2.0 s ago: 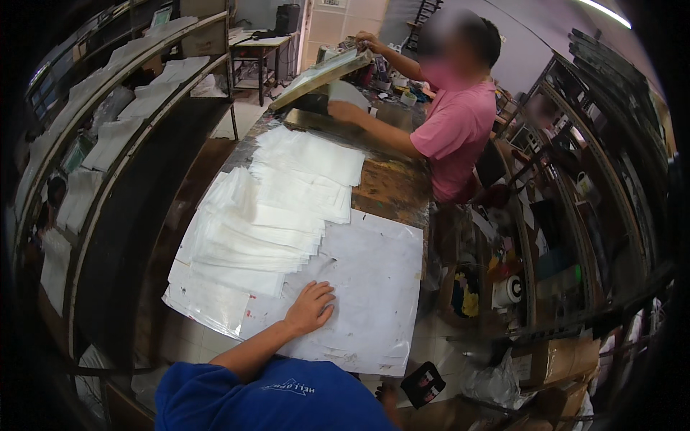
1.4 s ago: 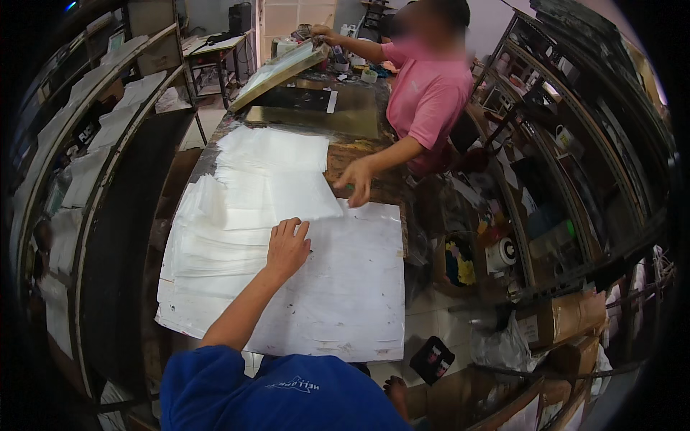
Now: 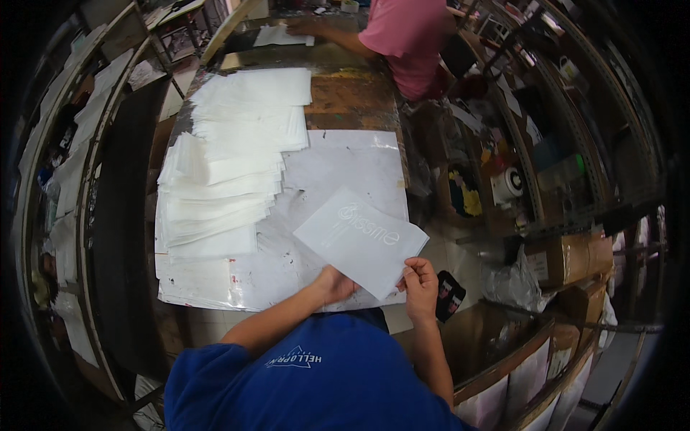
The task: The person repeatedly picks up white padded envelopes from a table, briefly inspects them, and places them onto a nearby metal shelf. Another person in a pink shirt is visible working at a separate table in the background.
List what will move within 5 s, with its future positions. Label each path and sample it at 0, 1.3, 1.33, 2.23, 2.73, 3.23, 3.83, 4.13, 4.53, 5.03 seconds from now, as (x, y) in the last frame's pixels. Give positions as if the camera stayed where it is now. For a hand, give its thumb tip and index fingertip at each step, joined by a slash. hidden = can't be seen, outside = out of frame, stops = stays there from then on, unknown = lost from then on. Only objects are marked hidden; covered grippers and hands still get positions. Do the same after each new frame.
white printed plastic envelope: (359, 239) (469, 339) (473, 345) (478, 400) (528, 375) stops
white printed plastic envelope: (282, 36) (282, 36) (282, 36) (282, 36) (282, 36) (282, 36) (282, 36) (282, 36) (282, 36) (304, 134)
left hand: (354, 255)/(372, 257) (337, 233)/(342, 228) (338, 235)/(342, 229) (345, 237)/(345, 228) (346, 239)/(345, 229) (356, 251)/(359, 243) (352, 261)/(354, 256) (308, 251)/(310, 240) (302, 246)/(305, 233) (295, 179)/(296, 166)
right hand: (407, 269)/(407, 264) (474, 366)/(476, 366) (477, 372)/(479, 372) (465, 417)/(462, 419) (475, 410)/(475, 413) (417, 327)/(412, 328) (390, 335)/(386, 336) (366, 340)/(363, 344) (370, 332)/(370, 332) (371, 340)/(368, 344)

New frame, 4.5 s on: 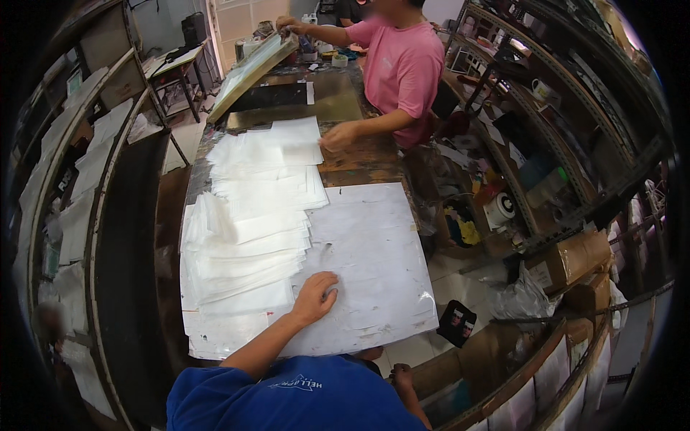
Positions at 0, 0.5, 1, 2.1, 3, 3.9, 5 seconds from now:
white printed plastic envelope: (295, 140) (321, 192) (355, 231) (421, 334) outside outside hidden
left hand: (334, 294)/(335, 281) (320, 234)/(321, 222) (341, 274)/(340, 274) (351, 357)/(351, 355) (332, 334)/(332, 333) (328, 337)/(331, 336) (351, 345)/(349, 343)
right hand: (396, 365)/(396, 365) (398, 372)/(396, 377) (407, 355)/(412, 345) (419, 376)/(419, 371) outside outside (420, 386)/(420, 382)

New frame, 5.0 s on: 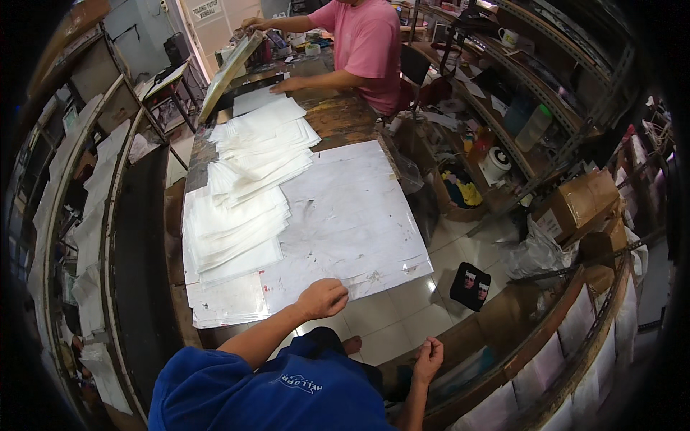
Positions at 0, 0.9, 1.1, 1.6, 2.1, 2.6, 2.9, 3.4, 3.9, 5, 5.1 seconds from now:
white printed plastic envelope: (257, 100) (257, 100) (257, 100) (257, 100) (257, 100) (257, 100) (257, 100) (257, 100) (257, 100) (345, 195) (381, 237)
left hand: (345, 298)/(342, 295) (337, 287)/(340, 286) (319, 293)/(324, 289) (269, 288)/(270, 278) (271, 287)/(270, 278) (271, 285)/(269, 277) (271, 284)/(270, 276) (272, 285)/(270, 276) (274, 278)/(273, 272) (335, 228)/(334, 226) (354, 266)/(354, 264)
right hand: (429, 343)/(429, 339) (375, 373)/(373, 373) (367, 392)/(367, 394) (357, 372)/(357, 374) (356, 382)/(358, 385) (367, 378)/(368, 379) (365, 383)/(366, 384) (365, 384)/(367, 389) (385, 358)/(385, 360) (386, 328)/(395, 322) (387, 317)/(401, 307)

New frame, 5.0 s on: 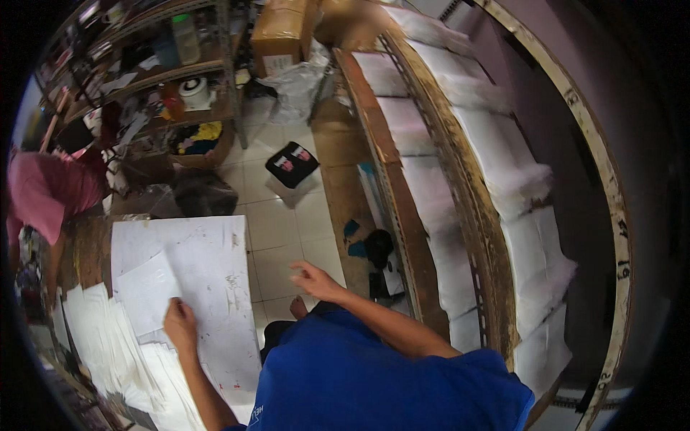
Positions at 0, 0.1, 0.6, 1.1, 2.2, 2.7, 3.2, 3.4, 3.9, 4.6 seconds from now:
white printed plastic envelope: (149, 291) (195, 274) (326, 256) (251, 301) (285, 278) (401, 163) (433, 182) (434, 185) (401, 146) (401, 146)
white printed plastic envelope: hidden hidden hidden hidden hidden hidden hidden hidden (106, 323) (197, 303)
left hand: (183, 304)/(182, 304) (222, 299)/(220, 298) (328, 324)/(330, 316) (279, 261)/(288, 248) (201, 286)/(213, 268) (182, 322)/(188, 314) (186, 323)/(190, 317) (190, 323)/(195, 318) (138, 325)/(131, 324) (248, 318)/(245, 316)
right hand: (296, 279)/(293, 267) (280, 283)/(274, 264) (299, 262)/(295, 256) (352, 286)/(351, 283) (358, 259)/(359, 253) (431, 189)/(433, 190) (449, 205)/(449, 208) (449, 203)/(450, 205) (399, 195)/(398, 192) (286, 307)/(274, 288)

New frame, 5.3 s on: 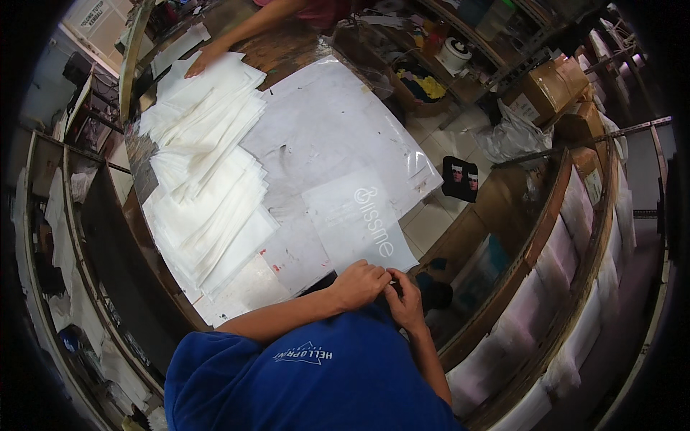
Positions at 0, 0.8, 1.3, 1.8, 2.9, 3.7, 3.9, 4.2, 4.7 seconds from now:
white printed plastic envelope: (359, 223) (444, 317) (493, 385) (485, 391) hidden hidden hidden hidden hidden
white printed plastic envelope: (179, 50) (179, 50) (179, 50) (179, 50) (179, 50) (179, 50) (179, 50) (227, 103) (239, 88)
left hand: (379, 286)/(383, 279) (292, 252)/(294, 244) (270, 239)/(269, 228) (281, 243)/(277, 230) (303, 266)/(306, 259) (311, 257)/(314, 251) (299, 224)/(300, 216) (256, 137)/(253, 126) (237, 116)/(235, 114)
right hand: (387, 286)/(391, 270) (463, 352)/(474, 348) (484, 413)/(480, 413) (484, 413)/(480, 414) (390, 329)/(391, 323) (390, 294)/(389, 293) (391, 296)/(389, 296) (398, 303)/(397, 302) (382, 314)/(383, 312)

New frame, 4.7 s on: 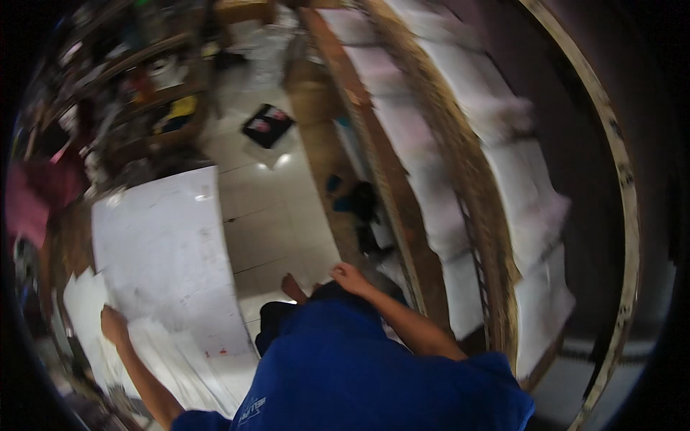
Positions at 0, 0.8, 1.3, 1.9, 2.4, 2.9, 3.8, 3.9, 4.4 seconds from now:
white printed plastic envelope: (95, 296) (333, 268) (434, 197) (435, 200) (441, 219) stops
white printed plastic envelope: hidden hidden hidden hidden hidden hidden (93, 291) (96, 285) (168, 273)
left hand: (113, 312)/(111, 313) (334, 297)/(330, 291) (465, 428)/(478, 411) (442, 399)/(457, 382) (345, 360)/(344, 342) (318, 365)/(312, 344) (112, 302)/(108, 300) (109, 298)/(107, 297) (188, 301)/(185, 294)
right hand: (330, 272)/(331, 269) (339, 271)/(338, 268) (464, 226)/(464, 226) (459, 226)/(456, 230) (440, 248)/(441, 245) (339, 306)/(338, 302) (363, 317)/(363, 315) (374, 323)/(376, 321) (331, 319)/(330, 307)

